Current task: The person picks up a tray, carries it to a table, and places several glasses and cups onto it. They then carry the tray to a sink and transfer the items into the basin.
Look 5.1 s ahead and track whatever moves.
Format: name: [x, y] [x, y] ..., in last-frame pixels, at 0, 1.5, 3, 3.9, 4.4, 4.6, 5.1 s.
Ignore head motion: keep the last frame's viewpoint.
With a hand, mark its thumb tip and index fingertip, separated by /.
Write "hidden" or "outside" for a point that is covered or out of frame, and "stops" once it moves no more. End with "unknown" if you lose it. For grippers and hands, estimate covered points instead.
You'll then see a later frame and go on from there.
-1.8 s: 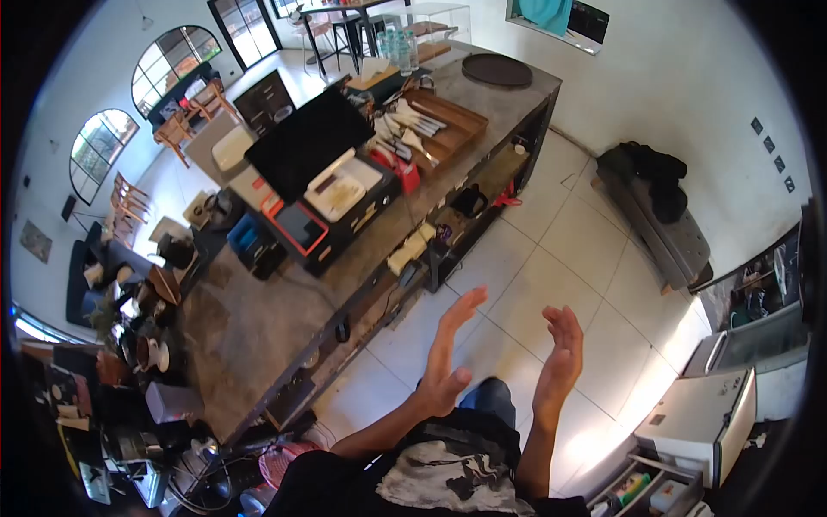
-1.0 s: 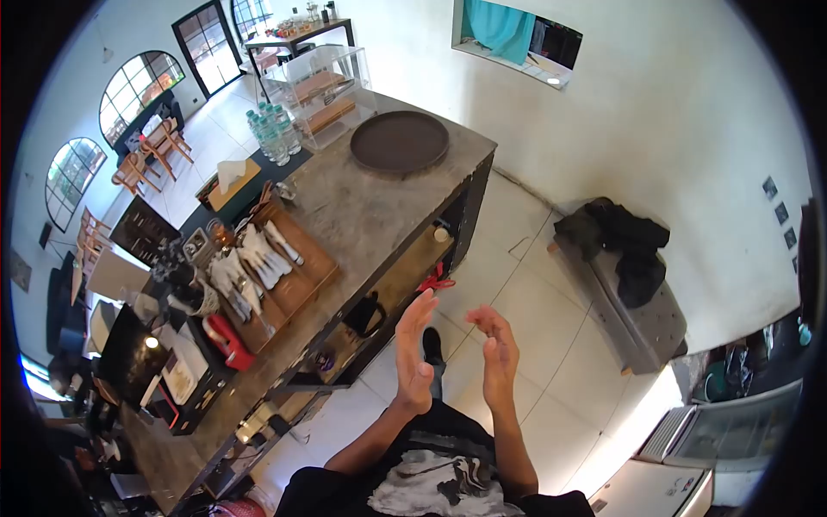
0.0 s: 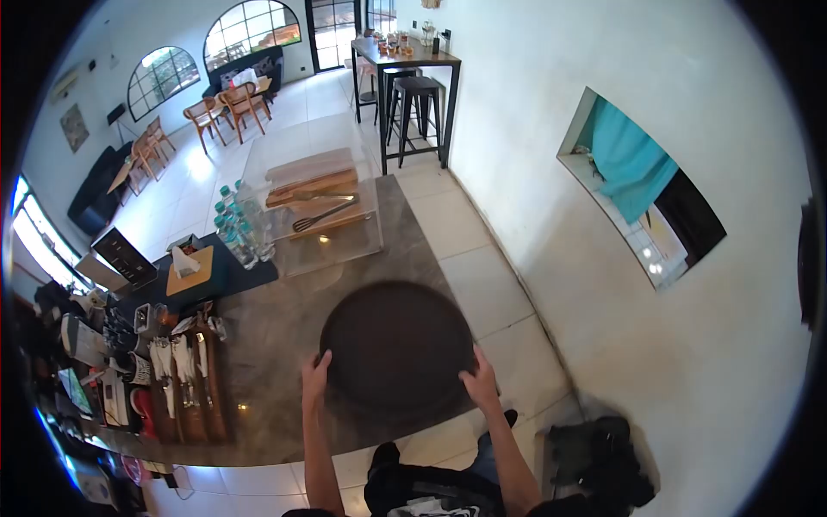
round dark serving tray: [397, 349] [439, 121] [340, 52] [345, 40] [354, 39] stops
left hand: [327, 353]/[322, 351] [403, 124]/[402, 126] [317, 56]/[322, 58] [333, 37]/[335, 39] [345, 37]/[347, 41] stops
right hand: [460, 374]/[470, 344] [476, 111]/[474, 112] [360, 47]/[367, 47] [359, 40]/[364, 39] [362, 39]/[367, 37] [366, 35]/[371, 31] [376, 33]/[383, 29]

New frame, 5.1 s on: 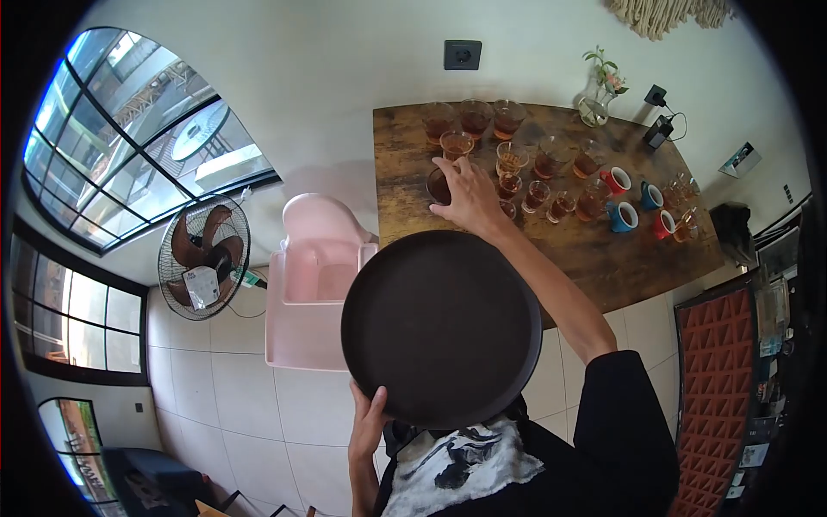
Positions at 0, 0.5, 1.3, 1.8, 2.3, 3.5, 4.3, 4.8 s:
round dark serving tray: [441, 330] [448, 325] [454, 316] [457, 312] [460, 312] [470, 305] stops
wide glass of dark tea: [442, 187] [406, 278] [426, 290] stops
shot glass of tea: [507, 211] [507, 211] [513, 207] [485, 256] [496, 248] stops
shot glass of tea: [509, 185] [509, 185] [509, 185] [509, 185] [507, 186] [517, 271] stops
shot glass of tea: [535, 196] [535, 196] [535, 196] [535, 196] hidden [545, 189] [520, 221] [522, 215]
left hand: [380, 386]/[366, 368] [369, 379]/[370, 361] [390, 381]/[392, 367] [378, 373]/[385, 363] [379, 352]/[381, 338] [377, 322]/[375, 338] [389, 341]/[388, 356] [381, 312]/[377, 331]
right hand: [435, 205]/[439, 158] [405, 306]/[389, 244] [498, 218]/[508, 197] [468, 278]/[473, 247] [503, 194]/[507, 172] [530, 199]/[537, 173] [492, 237]/[492, 208] [542, 203]/[547, 180]

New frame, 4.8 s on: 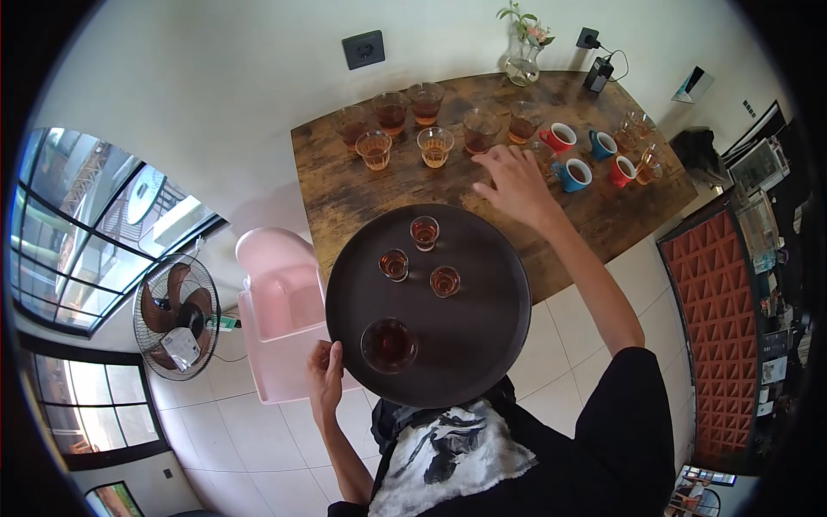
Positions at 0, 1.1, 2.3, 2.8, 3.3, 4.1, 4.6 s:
round dark serving tray: [428, 305] [435, 297] [438, 289] [436, 290] [431, 295] stops
clear tumbler of tea: [479, 131] [479, 131] [479, 131] [472, 130] [374, 270] [352, 312] [352, 312]
left hand: [335, 340]/[338, 358] [339, 336]/[342, 347] [366, 352]/[367, 365] [368, 353]/[372, 371] [354, 340]/[359, 355] [331, 312]/[334, 322] [329, 355]/[320, 350]
right hand: [474, 187]/[474, 160] [502, 187]/[506, 147] [496, 237]/[491, 176] [463, 138]/[471, 99] [384, 301]/[342, 236] [367, 304]/[344, 246] [428, 160]/[425, 120]

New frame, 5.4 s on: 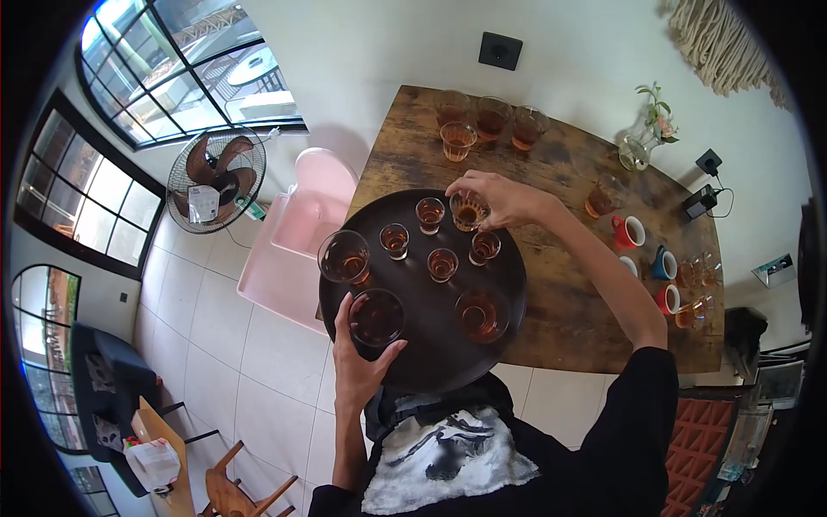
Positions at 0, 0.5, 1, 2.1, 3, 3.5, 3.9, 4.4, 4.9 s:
round dark serving tray: [424, 291] [424, 291] [424, 291] [424, 291] [420, 289] [422, 288] [423, 292] [433, 303] [512, 384]
wide glass of dark tea: [376, 317] [377, 322] [377, 324] [371, 323] [379, 327] [383, 334] [381, 331] [387, 353] [441, 433]
shot glass of tea: [394, 240] [394, 240] [394, 240] [394, 240] [395, 240] [396, 242] [396, 242] [398, 255] [496, 355]
shot glass of tea: [442, 265] [442, 265] [442, 265] hidden [449, 263] [451, 265] [449, 264] [458, 275] [541, 365]
shot glass of tea: [430, 215] [430, 215] [430, 215] [430, 215] [431, 216] [433, 217] [432, 217] [435, 225] [527, 305]
shot glass of tea: [485, 247] [485, 247] [485, 247] [485, 247] [483, 247] [484, 248] [485, 248] [495, 254] [588, 350]
clear tumbler of tea: [481, 315] [481, 315] [481, 315] [481, 315] [481, 315] [482, 317] [482, 317] [498, 330] [579, 424]
clear tumbler of tea: [345, 257] [345, 257] [345, 257] [345, 257] [349, 260] [350, 263] [349, 262] [347, 283] [419, 372]
ribbed glass of light tea: [469, 209] [471, 208] [471, 208] [471, 208] [473, 210] [475, 211] [472, 212] [477, 213] [567, 293]
ribbed glass of amber tea: [457, 141] [457, 140] [458, 142] [408, 292] [420, 286] [422, 290] [421, 287] [426, 305] [500, 390]
left hand: [403, 341]/[348, 293] [400, 339]/[356, 298] [400, 343]/[356, 297] [392, 349]/[355, 293] [324, 250]/[325, 246] [356, 219]/[351, 220] [380, 206]/[370, 203] [378, 213]/[368, 215] [466, 295]/[476, 282]
right hand: [482, 231]/[453, 195] [466, 159]/[468, 116] [449, 153]/[465, 119] [422, 311]/[398, 278] [524, 321]/[531, 305] [487, 354]/[518, 339] [471, 362]/[501, 354] [488, 374]/[518, 363] [554, 450]/[580, 438]

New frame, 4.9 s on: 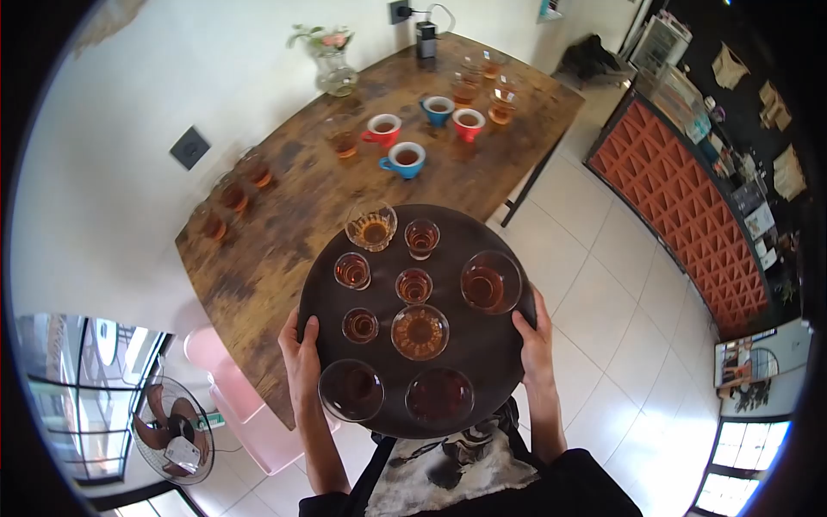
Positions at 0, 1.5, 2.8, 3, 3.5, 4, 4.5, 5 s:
round dark serving tray: [416, 321] [635, 116] [612, 37] [615, 35] [623, 36] [640, 43] [672, 67] [701, 94]
wide glass of dark tea: [439, 398] [652, 136] [618, 41] [620, 39] [626, 38] [638, 42] [669, 66] [697, 90]
shot glass of tea: [360, 326] [622, 102] [602, 28] [606, 27] [616, 29] [635, 36] [668, 60] [698, 88]
shot glass of tea: [413, 286] [638, 106] [612, 34] [615, 33] [625, 34] [643, 43] [674, 67] [704, 95]
shot glass of tea: [351, 270] [616, 90] [600, 26] [604, 26] [616, 28] [637, 37] [670, 61] [702, 91]
shot glass of tea: [421, 238] [641, 92] [616, 28] [619, 28] [628, 31] [648, 42] [679, 66] [709, 95]
clear tumbler of tea: [490, 282] [661, 118] [628, 41] [629, 40] [636, 41] [652, 50] [682, 75] [709, 100]
clear tumbler of tea: [351, 390] [621, 117] [600, 30] [604, 29] [612, 29] [629, 34] [662, 57] [693, 84]
ribbed glass of light tea: [371, 226] [626, 80] [606, 23] [610, 23] [621, 26] [643, 38] [676, 62] [707, 92]
ribbed glass of amber tea: [420, 332] [641, 118] [613, 37] [616, 35] [624, 36] [640, 43] [672, 66] [701, 93]
left hand: [313, 315]/[313, 300] [603, 91]/[600, 88] [592, 23]/[591, 23] [597, 23]/[596, 23] [609, 24]/[608, 24] [630, 32]/[631, 33] [662, 56]/[663, 57] [695, 84]/[696, 86]
right hand: [514, 312]/[522, 280] [666, 136]/[669, 131] [631, 48]/[634, 48] [633, 46]/[636, 46] [639, 46]/[642, 47] [652, 53]/[656, 57] [682, 76]/[685, 79] [708, 102]/[711, 107]

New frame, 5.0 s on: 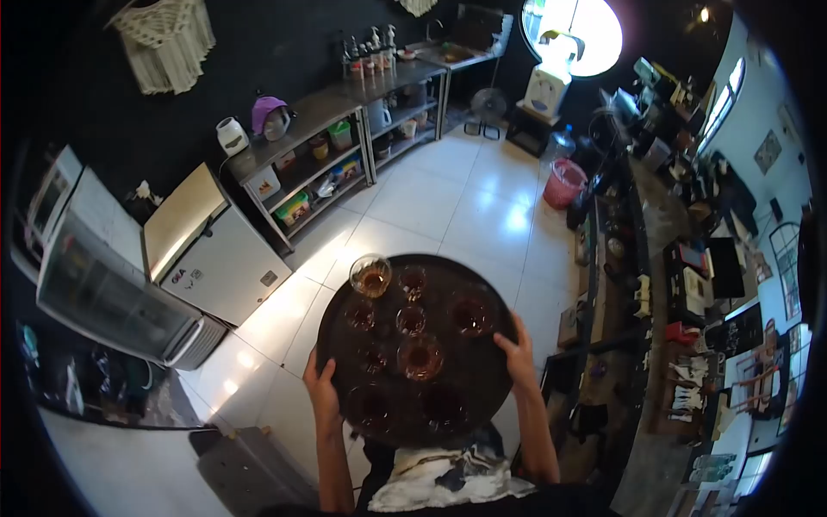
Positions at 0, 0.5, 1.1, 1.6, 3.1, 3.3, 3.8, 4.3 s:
round dark serving tray: [416, 350] [439, 177] [450, 91] [457, 68] [421, 73] [421, 71] [420, 71] [418, 86]
wide glass of dark tea: [442, 406] [452, 237] [467, 128] [468, 94] [435, 89] stops
shot glass of tea: [373, 357] [405, 187] [431, 102] [441, 76] [414, 85] stops
shot glass of tea: [410, 319] [433, 177] [447, 99] [453, 75] [411, 85] stops
shot glass of tea: [360, 314] [401, 163] [425, 89] [436, 67] [403, 83] stops
shot glass of tea: [411, 282] [436, 158] [448, 89] [453, 69] [401, 82] stops
clear tumbler of tea: [470, 311] [476, 185] [477, 104] [475, 80] [414, 83] stops
clear tumbler of tea: [373, 407] [400, 216] [432, 113] [442, 82] [427, 86] stops
ribbed glass of light tea: [371, 275] [410, 145] [429, 81] [439, 62] [396, 81] stops
ribbed glass of amber tea: [419, 357] [438, 199] [453, 110] [457, 82] [419, 86] stops
left hand: [335, 363]/[330, 342] [383, 175]/[381, 168] [415, 89]/[412, 87] [427, 67]/[427, 69] [410, 76]/[408, 80] stops
right hand: [495, 337]/[502, 309] [494, 178]/[498, 168] [485, 92]/[486, 89] [485, 65]/[484, 66] [427, 67]/[425, 69] [427, 62]/[424, 62] [427, 59]/[426, 60] [446, 67]/[447, 65]

